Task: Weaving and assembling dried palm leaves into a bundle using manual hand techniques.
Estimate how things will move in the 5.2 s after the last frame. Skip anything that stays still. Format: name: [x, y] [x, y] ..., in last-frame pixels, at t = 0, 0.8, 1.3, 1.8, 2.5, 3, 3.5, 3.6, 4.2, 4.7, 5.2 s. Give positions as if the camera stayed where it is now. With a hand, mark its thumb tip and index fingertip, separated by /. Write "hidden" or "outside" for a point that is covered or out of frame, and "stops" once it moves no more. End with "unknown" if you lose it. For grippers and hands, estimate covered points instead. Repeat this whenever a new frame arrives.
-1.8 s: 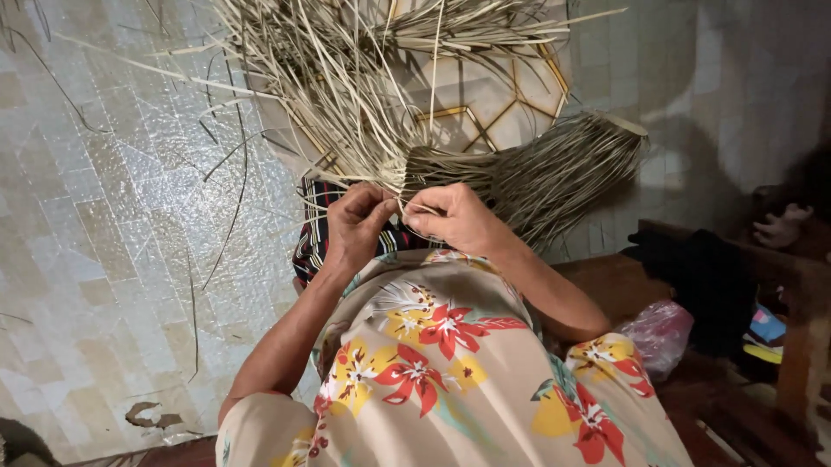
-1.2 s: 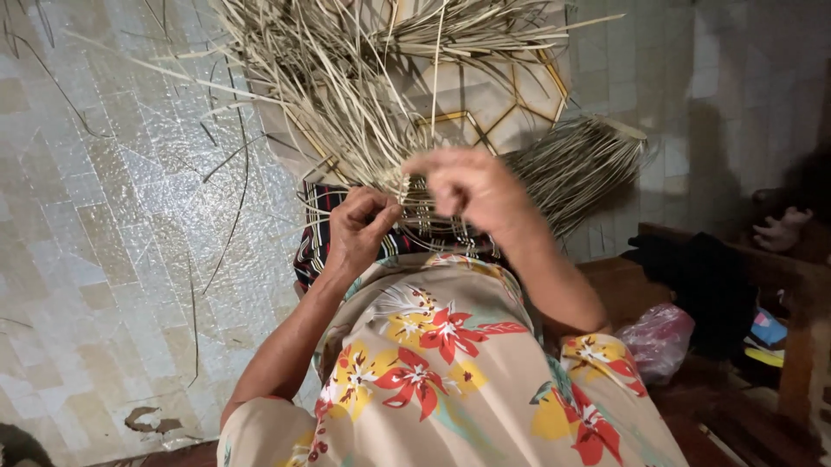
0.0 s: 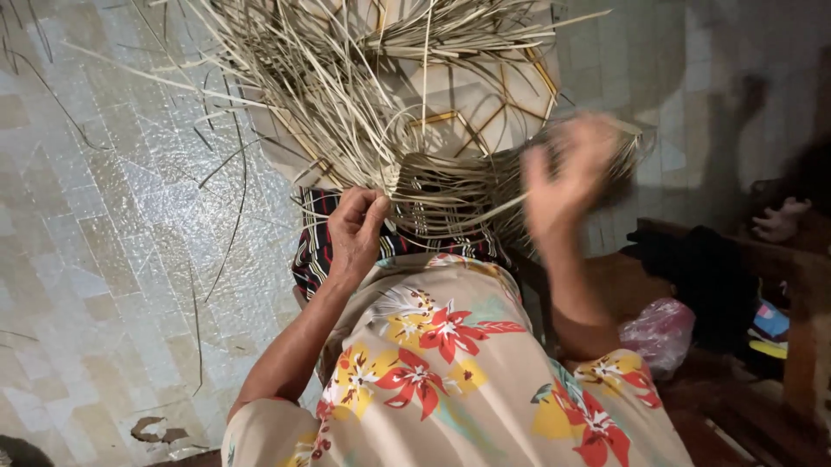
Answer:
partly woven palm-leaf piece with long loose strands: [395, 174] [392, 175] [388, 181] [386, 191] [377, 190] [369, 216] [354, 187] [351, 188] [376, 207] [380, 225] [368, 257]
left hand: [386, 197]/[388, 211] [399, 208]/[396, 206] [391, 204]/[393, 209] [301, 172]/[306, 177] [379, 222]/[372, 221] [354, 249]/[352, 258] [342, 231]/[337, 238] [343, 224]/[340, 230] [330, 221]/[337, 217] [373, 279]/[371, 254] [348, 292]/[353, 258]
right hand: [538, 147]/[573, 120] [393, 213]/[380, 219] [387, 189]/[391, 181] [401, 225]/[400, 224] [412, 276]/[403, 239] [415, 81]/[405, 73] outside outside [414, 164]/[399, 161] [394, 188]/[386, 187] [375, 223]/[358, 216]

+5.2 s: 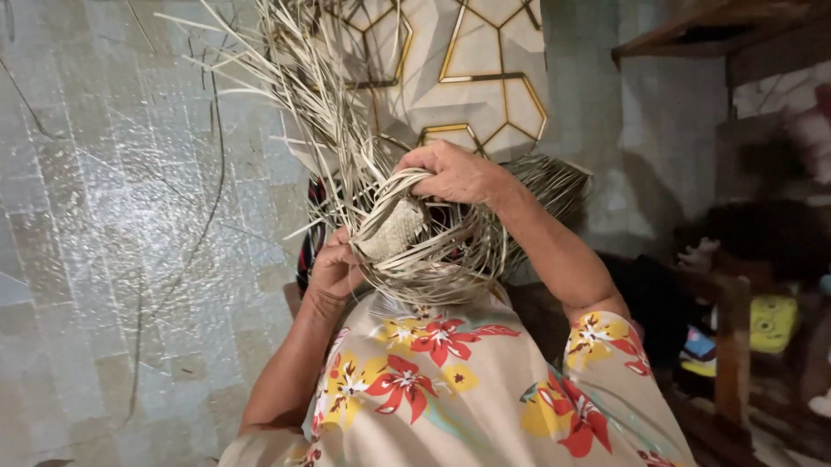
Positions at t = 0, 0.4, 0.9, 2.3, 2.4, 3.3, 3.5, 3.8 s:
partly woven palm-leaf piece with long loose strands: [393, 227] [402, 217] [409, 198] [416, 236] [424, 229] [423, 140] [418, 135] [423, 129]
left hand: [364, 262]/[375, 229] [369, 249]/[381, 220] [388, 234]/[398, 194] [363, 147]/[386, 165] [442, 111]/[447, 100] [423, 158]/[405, 153] [417, 157]/[405, 164] [417, 158]/[406, 162]
right hand: [411, 191]/[395, 184] [439, 182]/[433, 108] [456, 189]/[450, 134] [432, 261]/[439, 265] [435, 257]/[440, 264] [414, 196]/[437, 161] [499, 99]/[510, 106] outside

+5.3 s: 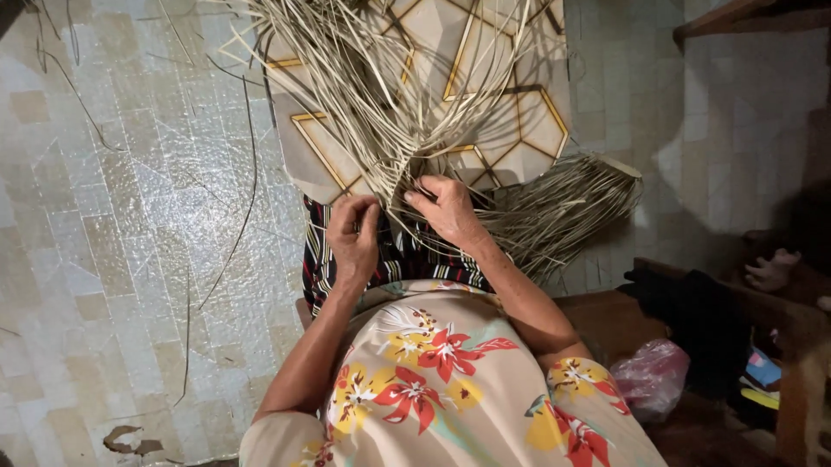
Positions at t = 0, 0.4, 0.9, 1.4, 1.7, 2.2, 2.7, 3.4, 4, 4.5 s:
partly woven palm-leaf piece with long loose strands: [400, 175] [403, 171] [394, 148] [391, 143] [401, 141] [416, 136] [415, 148] [404, 152] stops
left hand: [376, 204]/[375, 200] [405, 197]/[405, 188] [398, 131]/[384, 129] [416, 166]/[401, 142] [413, 145]/[395, 160] [377, 140]/[373, 132] [381, 197]/[381, 192] [386, 196]/[387, 189] [390, 191]/[392, 182] [389, 191]/[386, 191]
right hand: [411, 196]/[415, 191] [399, 202]/[408, 208] [385, 210]/[402, 192] [385, 207]/[411, 173] [385, 205]/[420, 165] [398, 185]/[426, 160] [421, 183]/[429, 178] [413, 178]/[417, 180] [411, 186]/[415, 188] [416, 185]/[415, 179]

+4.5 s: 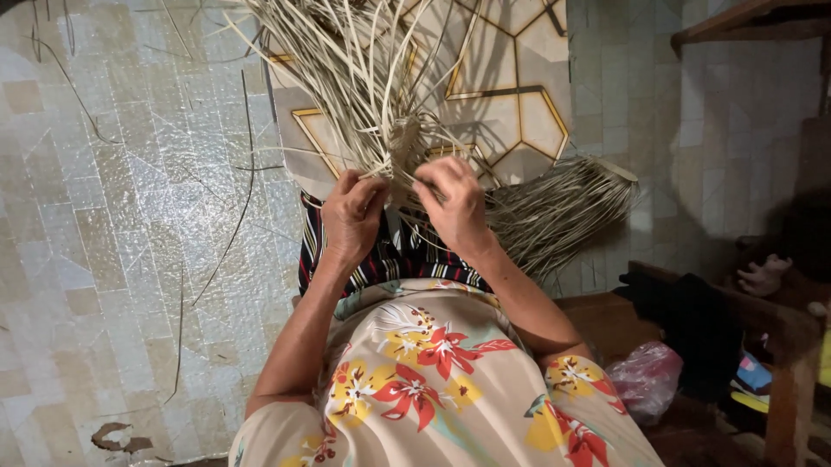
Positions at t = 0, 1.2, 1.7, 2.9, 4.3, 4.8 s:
left hand: [390, 187]/[387, 186] [386, 198]/[379, 192] [382, 191]/[379, 193] [381, 192]/[381, 202] [386, 181]/[383, 183] [376, 172]/[378, 188]
right hand: [417, 181]/[417, 175] [393, 205]/[394, 209] [394, 192]/[381, 188] [397, 193]/[395, 184] [385, 189]/[390, 182] [385, 202]/[395, 192]

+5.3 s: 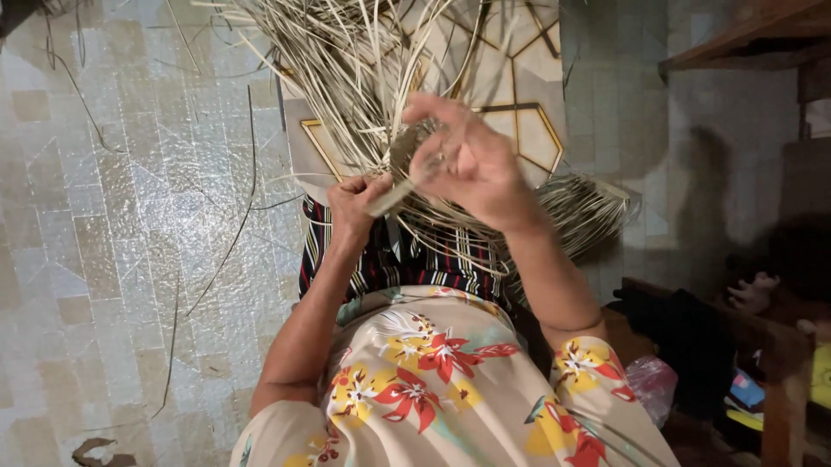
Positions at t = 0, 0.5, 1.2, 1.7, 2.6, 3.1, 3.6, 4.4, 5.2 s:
partly woven palm-leaf piece with long loose strands: [403, 153] [396, 158] [392, 155] [389, 150] [389, 157] [390, 157] [386, 157] [375, 169] [376, 159]
left hand: [396, 176]/[386, 195] [354, 197]/[339, 199] [380, 199]/[372, 197] [370, 199]/[368, 196] [373, 195]/[374, 199] [379, 199]/[376, 197] [378, 197]/[374, 197] [363, 189]/[364, 200] [375, 190]/[371, 200]
right hand: [411, 177]/[425, 161] [390, 204]/[400, 200] [387, 208]/[396, 206] [368, 194]/[371, 190] [382, 214]/[381, 217] [390, 210]/[396, 204] [379, 192]/[363, 186] [413, 182]/[402, 172] [437, 180]/[444, 167]

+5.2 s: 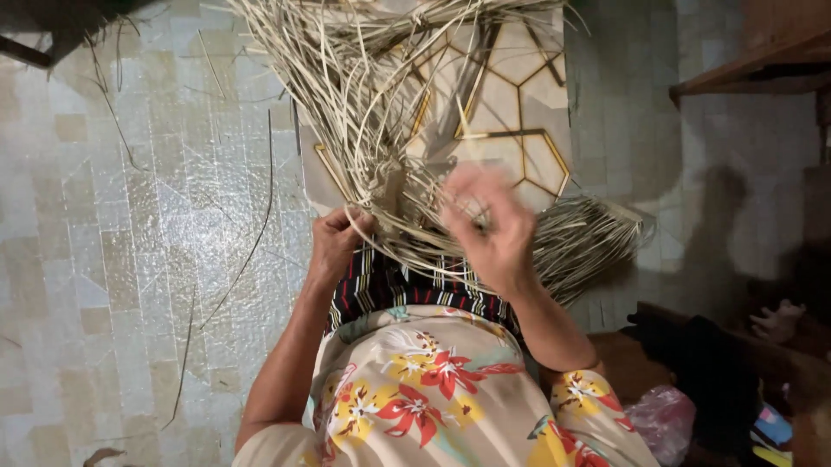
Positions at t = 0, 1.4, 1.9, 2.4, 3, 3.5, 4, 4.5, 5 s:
right hand: [439, 207]/[445, 195] [401, 222]/[398, 213] [403, 223]/[399, 212] [387, 237]/[391, 235] [397, 234]/[396, 233] [402, 235]/[400, 235] [398, 236]/[398, 240] [390, 244]/[391, 247] [389, 222]/[376, 213]

